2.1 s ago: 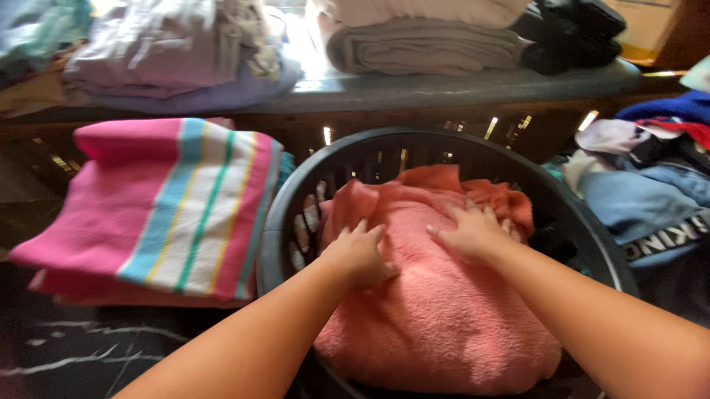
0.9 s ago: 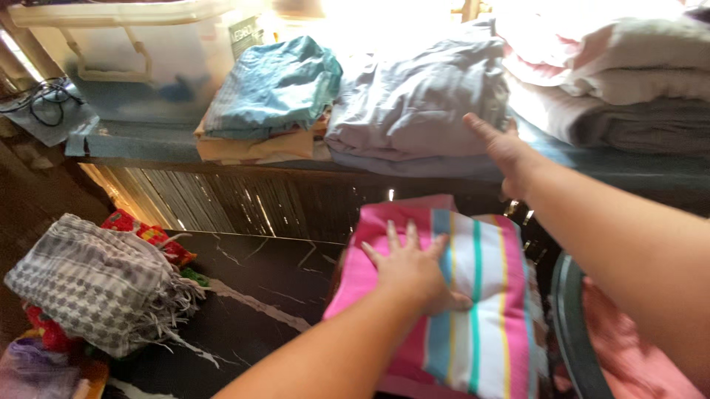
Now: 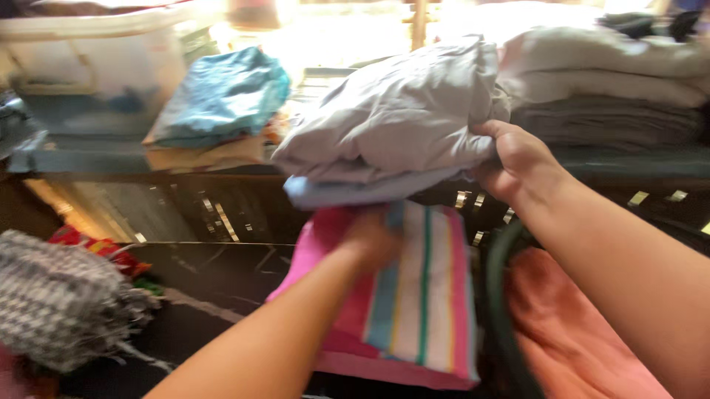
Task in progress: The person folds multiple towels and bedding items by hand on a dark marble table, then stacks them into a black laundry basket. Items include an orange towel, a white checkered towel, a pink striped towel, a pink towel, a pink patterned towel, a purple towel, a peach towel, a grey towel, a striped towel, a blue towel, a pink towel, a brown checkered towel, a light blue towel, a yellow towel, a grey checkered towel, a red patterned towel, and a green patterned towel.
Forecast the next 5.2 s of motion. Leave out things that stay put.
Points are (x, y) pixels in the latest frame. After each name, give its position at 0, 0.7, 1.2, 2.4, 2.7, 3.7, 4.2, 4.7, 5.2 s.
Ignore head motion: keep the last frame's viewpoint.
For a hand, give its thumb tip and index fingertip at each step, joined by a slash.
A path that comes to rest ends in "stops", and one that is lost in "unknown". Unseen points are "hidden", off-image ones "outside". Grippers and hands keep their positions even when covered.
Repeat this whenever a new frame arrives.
folded grey and pale blue sheets: (390, 124) outside outside (684, 382) outside stops
pink striped towel: (394, 294) (394, 294) (394, 294) (394, 294) (394, 294) (395, 262) (459, 230) (386, 319) (522, 238)
turquoise striped towel: (423, 231) (423, 231) (423, 231) (423, 231) (423, 231) (423, 231) (373, 283) (368, 259) (360, 222)
left hand: (404, 214)/(389, 195) (537, 194)/(583, 196) (666, 269)/(563, 209) (610, 329)/(579, 289) (487, 257)/(472, 239) (319, 310)/(322, 321) (357, 288)/(349, 297) (348, 261)/(368, 255) (406, 215)/(428, 186)
right hand: (477, 121)/(461, 118) outside outside (634, 313)/(654, 288) (605, 262)/(630, 223) (407, 244)/(402, 224) (486, 209)/(489, 180) (405, 279)/(391, 237) (589, 166)/(586, 122)

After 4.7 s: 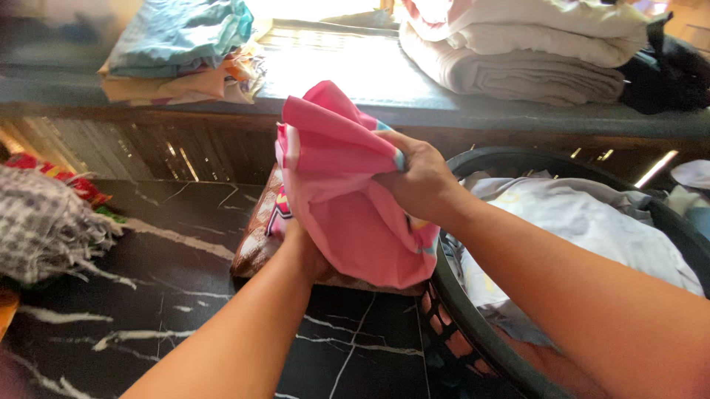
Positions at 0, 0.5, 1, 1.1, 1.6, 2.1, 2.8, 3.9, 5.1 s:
pink striped towel: (355, 188) (453, 89) (642, 131) (660, 121) (603, 206) (614, 213) (643, 226) stops
turquoise striped towel: (337, 178) (333, 128) (489, 198) (498, 201) (543, 203) (493, 211) (488, 200) (500, 277) (500, 277)
pink cartoon-patterned towel: (280, 211) (280, 211) (355, 225) (360, 225) (401, 216) (401, 216) (388, 183) (544, 215) (521, 212)
brown and white checkered towel: (266, 238) (266, 238) (266, 238) (266, 238) (266, 238) (266, 238) (266, 238) (266, 238) (325, 247)
left hand: (317, 190)/(335, 188) (368, 116)/(386, 97) (456, 196)/(462, 200) (465, 201)/(465, 208) (530, 183)/(504, 109) (507, 218)/(482, 189) (358, 165)/(374, 154) (549, 264)/(518, 203) (285, 253)/(284, 255)
right hand: (369, 172)/(356, 138) (496, 47)/(495, 17) (708, 70)/(703, 46) outside/(702, 50) (549, 147)/(553, 126) (512, 202)/(521, 178) (444, 258)/(462, 188) (520, 221)/(526, 186) (383, 298)/(381, 261)

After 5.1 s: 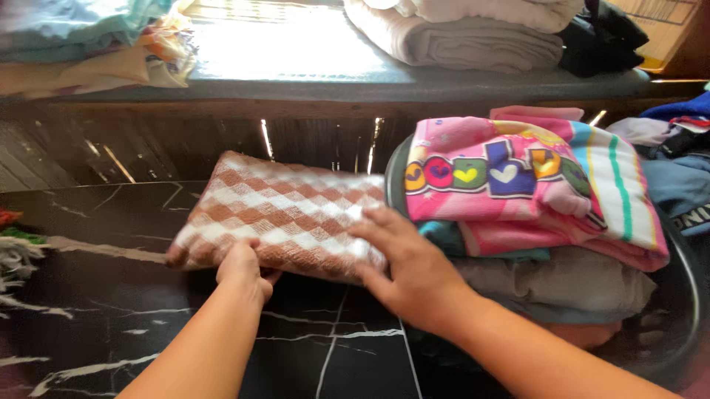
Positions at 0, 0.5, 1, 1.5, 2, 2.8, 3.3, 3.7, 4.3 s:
brown and white checkered towel: (283, 219) (271, 298) (273, 307) (563, 203) (512, 255) (529, 256) (502, 250) (506, 243) hidden
left hand: (259, 237)/(258, 240) (184, 307)/(104, 295) (227, 268)/(202, 274) (421, 147)/(417, 163) (526, 174)/(510, 100) (526, 211)/(495, 170) (478, 294)/(450, 247) (486, 306)/(467, 253) (194, 142)/(202, 145)
right hand: (360, 271)/(355, 234) (362, 298)/(407, 257) (325, 295)/(315, 302) (632, 187)/(607, 186) (563, 157)/(585, 112) (517, 136)/(514, 127) (491, 143)/(490, 129) (483, 152)/(485, 135) (219, 137)/(206, 57)

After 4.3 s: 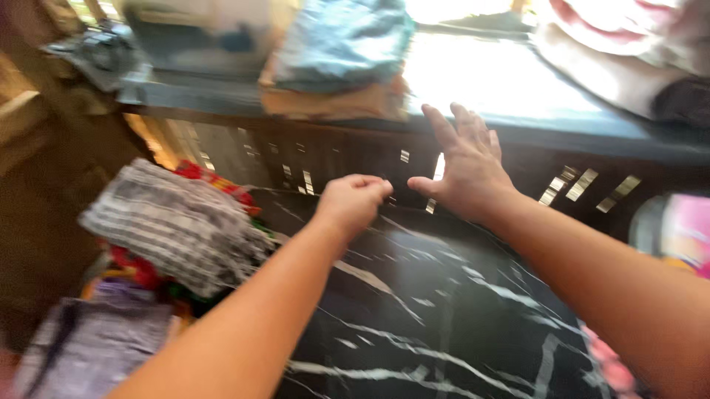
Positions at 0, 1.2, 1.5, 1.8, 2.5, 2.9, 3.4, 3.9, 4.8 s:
light blue folded cloth bundle: (338, 42) (416, 92) (447, 309) (474, 360) outside outside outside outside outside
yellow cloth bundle with circle pattern: (331, 100) (374, 179) outside outside outside (602, 364) stops
left hand: (388, 188)/(387, 189) (290, 181)/(333, 207) (376, 321)/(375, 329) (374, 353)/(331, 307) (392, 346)/(369, 323) (421, 362)/(387, 322) outside outside/(685, 142) outside
right hand: (415, 188)/(433, 108) (453, 151)/(447, 155) (492, 371)/(488, 360) outside (518, 348)/(506, 370) (514, 342)/(521, 337) (629, 292)/(588, 287) outside outside

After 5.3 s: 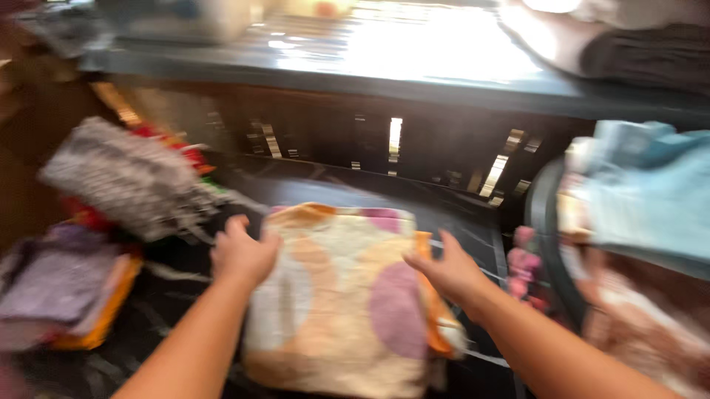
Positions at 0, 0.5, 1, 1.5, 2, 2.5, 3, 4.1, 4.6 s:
yellow cloth bundle with circle pattern: (342, 297) (328, 298) (437, 191) outside outside outside outside outside outside
left hand: (281, 234)/(244, 219) (282, 263)/(288, 272) (354, 117)/(385, 125) outside outside (705, 191)/(667, 149) (602, 160)/(571, 139) (570, 288)/(559, 219) (275, 225)/(271, 192)
right hand: (406, 256)/(443, 231) (384, 261)/(383, 275) (539, 138)/(517, 166) outside outside (668, 175)/(677, 149) (694, 172)/(709, 144) (619, 202)/(637, 162) (327, 184)/(334, 158)

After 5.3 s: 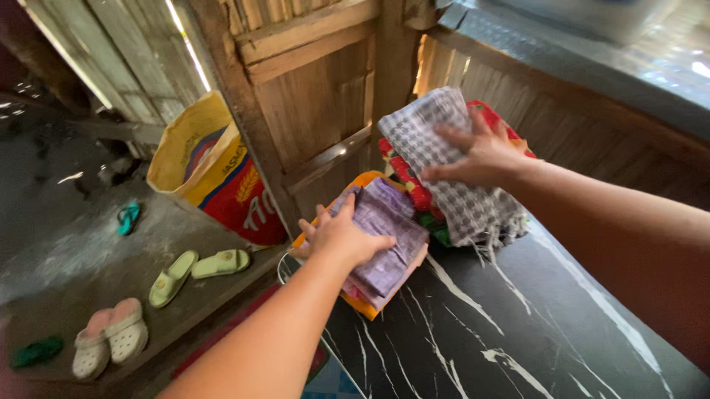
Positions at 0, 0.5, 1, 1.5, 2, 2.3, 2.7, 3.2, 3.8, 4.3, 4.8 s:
grey checkered fringed cloth: (453, 168) (471, 195) outside outside outside hidden outside outside hidden hidden hidden
purple and orange cloth stack: (372, 244) (385, 255) (538, 338) outside outside stops
red patterned quilted cloth: (488, 127) (434, 183) (642, 345) outside hidden hidden hidden hidden outside hidden hidden
green patterned quilted cloth: (438, 231) (454, 253) outside outside outside outside stops
left hand: (394, 247)/(349, 195) (399, 274)/(369, 209) (507, 364)/(549, 298) outside outside unknown
right hand: (428, 184)/(441, 135) (457, 223)/(462, 183) outside/(695, 393) outside outside unknown

